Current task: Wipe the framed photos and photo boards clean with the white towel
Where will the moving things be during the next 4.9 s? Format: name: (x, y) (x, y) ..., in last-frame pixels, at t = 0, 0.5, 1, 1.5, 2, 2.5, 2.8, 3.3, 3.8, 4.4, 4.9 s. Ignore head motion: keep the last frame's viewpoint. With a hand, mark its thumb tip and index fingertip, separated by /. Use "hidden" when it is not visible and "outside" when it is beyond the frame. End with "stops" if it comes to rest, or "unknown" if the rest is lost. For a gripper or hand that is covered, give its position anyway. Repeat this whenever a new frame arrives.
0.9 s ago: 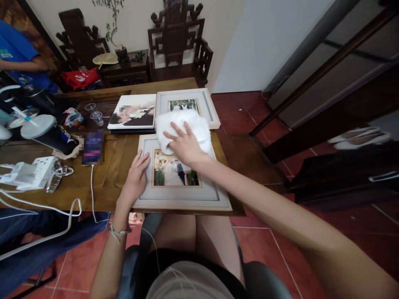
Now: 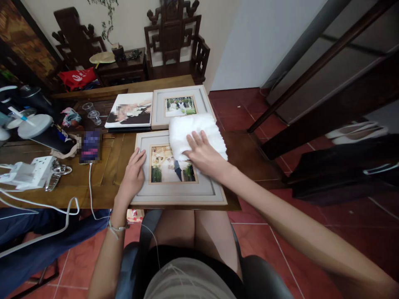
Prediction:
white towel: (196, 138) (199, 179) (196, 159) (190, 149) (193, 192) (187, 135) (181, 185) (165, 141) (224, 179) (223, 185) (220, 136)
left hand: (140, 165)/(150, 154) (141, 166)/(149, 153) (140, 165)/(149, 153) (141, 166)/(151, 154) (140, 166)/(150, 153) (141, 166)/(150, 152) (141, 165)/(149, 153) (138, 161)/(135, 144) (141, 164)/(148, 151) (144, 164)/(150, 154) (142, 165)/(151, 155)
right hand: (195, 153)/(183, 151) (197, 206)/(181, 199) (191, 180)/(176, 178) (184, 169)/(167, 168) (186, 220)/(168, 220) (176, 155)/(165, 154) (180, 205)/(161, 209) (152, 159)/(147, 160) (198, 201)/(196, 205) (196, 203)/(194, 208) (216, 153)/(199, 152)

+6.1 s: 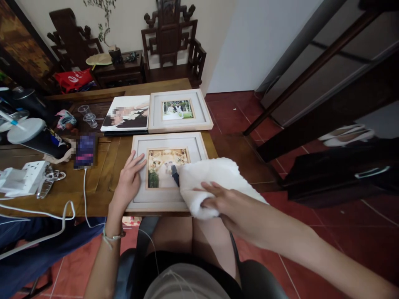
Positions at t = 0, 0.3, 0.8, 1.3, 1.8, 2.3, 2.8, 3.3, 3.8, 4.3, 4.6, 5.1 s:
white towel: (216, 185) (201, 145) (209, 191) (193, 145) (196, 165) (194, 160) (191, 155) (191, 177) (184, 143) (190, 198) (182, 160) (181, 172)
right hand: (227, 208)/(202, 214) (198, 161)/(183, 157) (212, 218)/(190, 218) (189, 163)/(177, 160) (188, 192)/(173, 185) (185, 179)/(172, 177) (178, 175)/(167, 167) (184, 203)/(167, 202) (175, 162)/(164, 157) (190, 227)/(168, 230) (178, 177)/(161, 176) (177, 193)/(163, 199)

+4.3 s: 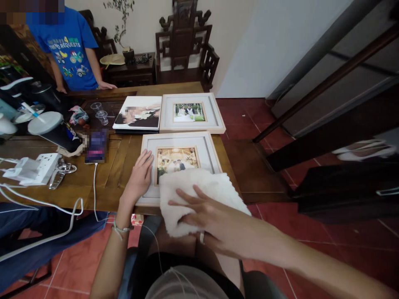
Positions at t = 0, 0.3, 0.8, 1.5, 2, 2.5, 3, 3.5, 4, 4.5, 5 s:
white towel: (201, 199) (192, 161) (191, 174) (177, 141) (195, 190) (209, 140) (212, 189) (200, 157) (185, 166) (177, 169) (192, 119)
left hand: (151, 165)/(157, 156) (150, 166)/(158, 157) (150, 166)/(157, 156) (147, 162)/(144, 145) (151, 163)/(153, 152) (153, 165)/(155, 154) (153, 166)/(156, 154) (153, 166)/(156, 154) (150, 163)/(153, 151) (146, 162)/(144, 146) (148, 169)/(160, 160)
right hand: (201, 229)/(178, 230) (188, 178)/(170, 176) (187, 194)/(172, 199) (174, 157)/(160, 156) (189, 210)/(175, 219) (208, 154)/(191, 154) (212, 214)/(188, 215) (193, 175)/(177, 169) (181, 186)/(163, 183) (169, 194)/(156, 193) (189, 142)/(170, 137)

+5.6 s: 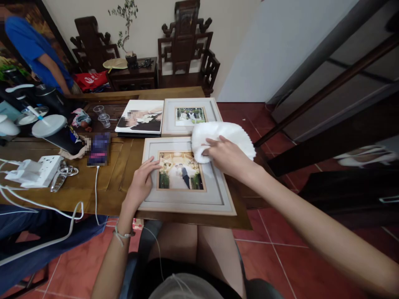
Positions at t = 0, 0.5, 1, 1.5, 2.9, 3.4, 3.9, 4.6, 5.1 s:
white towel: (222, 142) (232, 160) (213, 167) (210, 153) (210, 206) (177, 146) (219, 193) (203, 190) (213, 120)
left hand: (146, 175)/(163, 168) (148, 173)/(160, 165) (148, 173)/(160, 164) (149, 173)/(160, 162) (152, 170)/(160, 162) (153, 167)/(151, 151) (156, 170)/(158, 158) (150, 171)/(161, 160) (149, 174)/(162, 162)
right hand: (217, 154)/(203, 158) (256, 165)/(226, 163) (210, 191)/(194, 190) (203, 171)/(189, 164) (215, 232)/(188, 237) (173, 165)/(158, 161) (208, 215)/(191, 220) (194, 215)/(181, 219) (210, 145)/(191, 146)

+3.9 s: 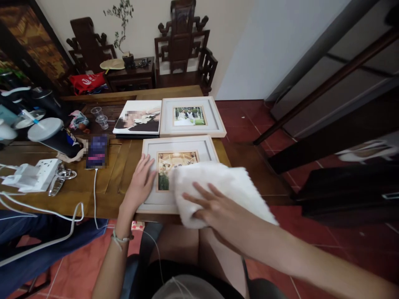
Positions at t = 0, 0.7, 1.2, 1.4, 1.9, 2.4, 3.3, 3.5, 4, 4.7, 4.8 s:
white towel: (218, 194) (202, 191) (210, 119) (168, 138) (222, 143) (228, 166) (207, 144) (207, 160) (202, 164) (198, 202) (191, 183)
left hand: (155, 171)/(156, 159) (149, 173)/(159, 161) (148, 176)/(161, 163) (147, 176)/(160, 163) (148, 174)/(160, 162) (148, 175)/(161, 164) (154, 170)/(156, 158) stops
right hand: (208, 217)/(191, 222) (194, 217)/(181, 221) (208, 146)/(189, 146) (164, 151)/(155, 154) (224, 157)/(208, 161) (229, 177)/(206, 177) (204, 160)/(189, 154) (201, 179)/(187, 176) (195, 182)/(180, 178) (193, 233)/(173, 227) (188, 209)/(167, 202)

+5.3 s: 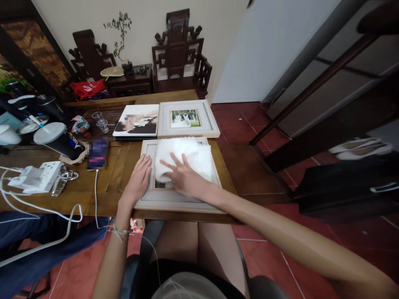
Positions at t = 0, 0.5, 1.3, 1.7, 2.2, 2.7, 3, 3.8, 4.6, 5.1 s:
white towel: (183, 160) (179, 172) (243, 183) (186, 136) (211, 139) (230, 183) (205, 139) (203, 154) (203, 177) (200, 155)
left hand: (151, 168)/(154, 159) (148, 166)/(151, 154) (146, 172)/(158, 166) (144, 174)/(160, 168) (145, 173)/(158, 167) (144, 172)/(156, 161) (145, 172)/(158, 161) (144, 170)/(158, 160) (150, 169)/(156, 159) (150, 167)/(156, 159)
right hand: (177, 180)/(163, 176) (168, 192)/(156, 188) (230, 206)/(210, 206) (175, 150)/(164, 146) (205, 151)/(193, 152) (237, 210)/(210, 209) (202, 157)/(187, 151) (199, 173)/(183, 166) (201, 202)/(181, 195) (195, 171)/(180, 166)

